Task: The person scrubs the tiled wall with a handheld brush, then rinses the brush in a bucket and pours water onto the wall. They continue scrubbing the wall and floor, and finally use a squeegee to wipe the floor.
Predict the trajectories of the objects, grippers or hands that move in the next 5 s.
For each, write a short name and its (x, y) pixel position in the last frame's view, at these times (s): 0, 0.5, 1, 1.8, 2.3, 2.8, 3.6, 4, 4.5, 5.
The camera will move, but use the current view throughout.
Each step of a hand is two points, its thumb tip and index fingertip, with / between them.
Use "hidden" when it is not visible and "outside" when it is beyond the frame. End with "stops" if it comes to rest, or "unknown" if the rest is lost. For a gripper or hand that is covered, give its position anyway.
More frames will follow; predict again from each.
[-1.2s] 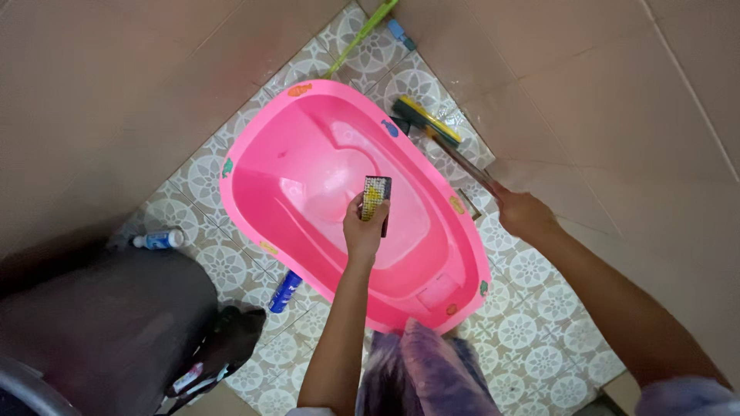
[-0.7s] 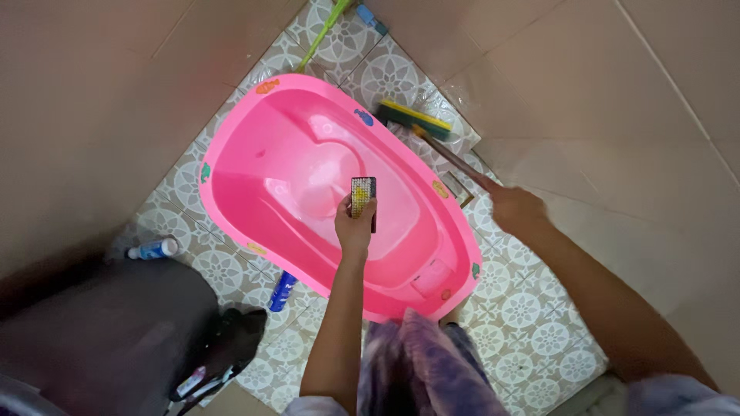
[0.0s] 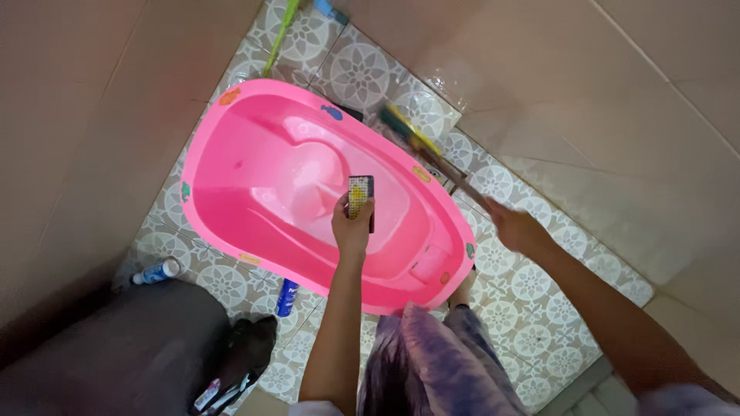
small black and yellow scrub brush: (361, 200) (370, 192) (377, 198) (408, 248) (418, 260) (389, 248) (300, 278) (240, 283) (195, 247) (195, 247)
green and yellow long-handled squeegee: (459, 181) (429, 144) (458, 148) (529, 250) (555, 294) (528, 273) (395, 289) (412, 298) (528, 314) (540, 314)
left hand: (371, 200)/(355, 193) (387, 194)/(369, 185) (394, 209)/(379, 199) (437, 316)/(415, 297) (456, 336)/(434, 316) (412, 307)/(390, 290) (295, 320)/(285, 322) (354, 356)/(354, 334) (510, 361)/(506, 364) (529, 368)/(520, 372)
right hand: (494, 218)/(486, 196) (460, 181)/(453, 159) (475, 185)/(474, 154) (537, 262)/(528, 269) (556, 307)/(548, 312) (528, 287)/(526, 295) (389, 309)/(393, 305) (412, 319)/(410, 325) (512, 316)/(507, 323) (537, 303)/(523, 316)

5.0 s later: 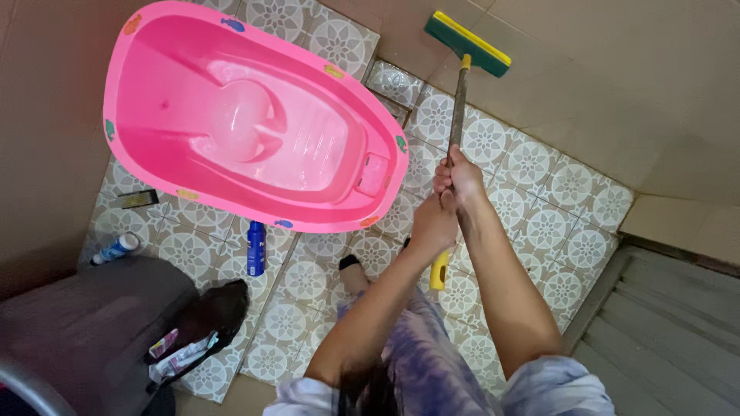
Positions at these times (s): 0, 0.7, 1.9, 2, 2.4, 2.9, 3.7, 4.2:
green and yellow long-handled squeegee: (454, 144) (430, 129) (413, 110) (415, 113) (462, 150) (465, 144) (504, 167) (498, 159)
left hand: (449, 192)/(449, 210) (428, 166)/(434, 185) (419, 124)/(424, 138) (422, 128)/(425, 140) (460, 167)/(460, 181) (467, 177)/(465, 189) (503, 204)/(504, 221) (500, 205)/(493, 222)
right hand: (456, 144)/(446, 162) (429, 127)/(423, 145) (412, 113)/(411, 125) (413, 116)/(414, 127) (458, 155)/(457, 164) (464, 150)/(456, 167) (497, 164)/(490, 180) (488, 156)/(482, 175)

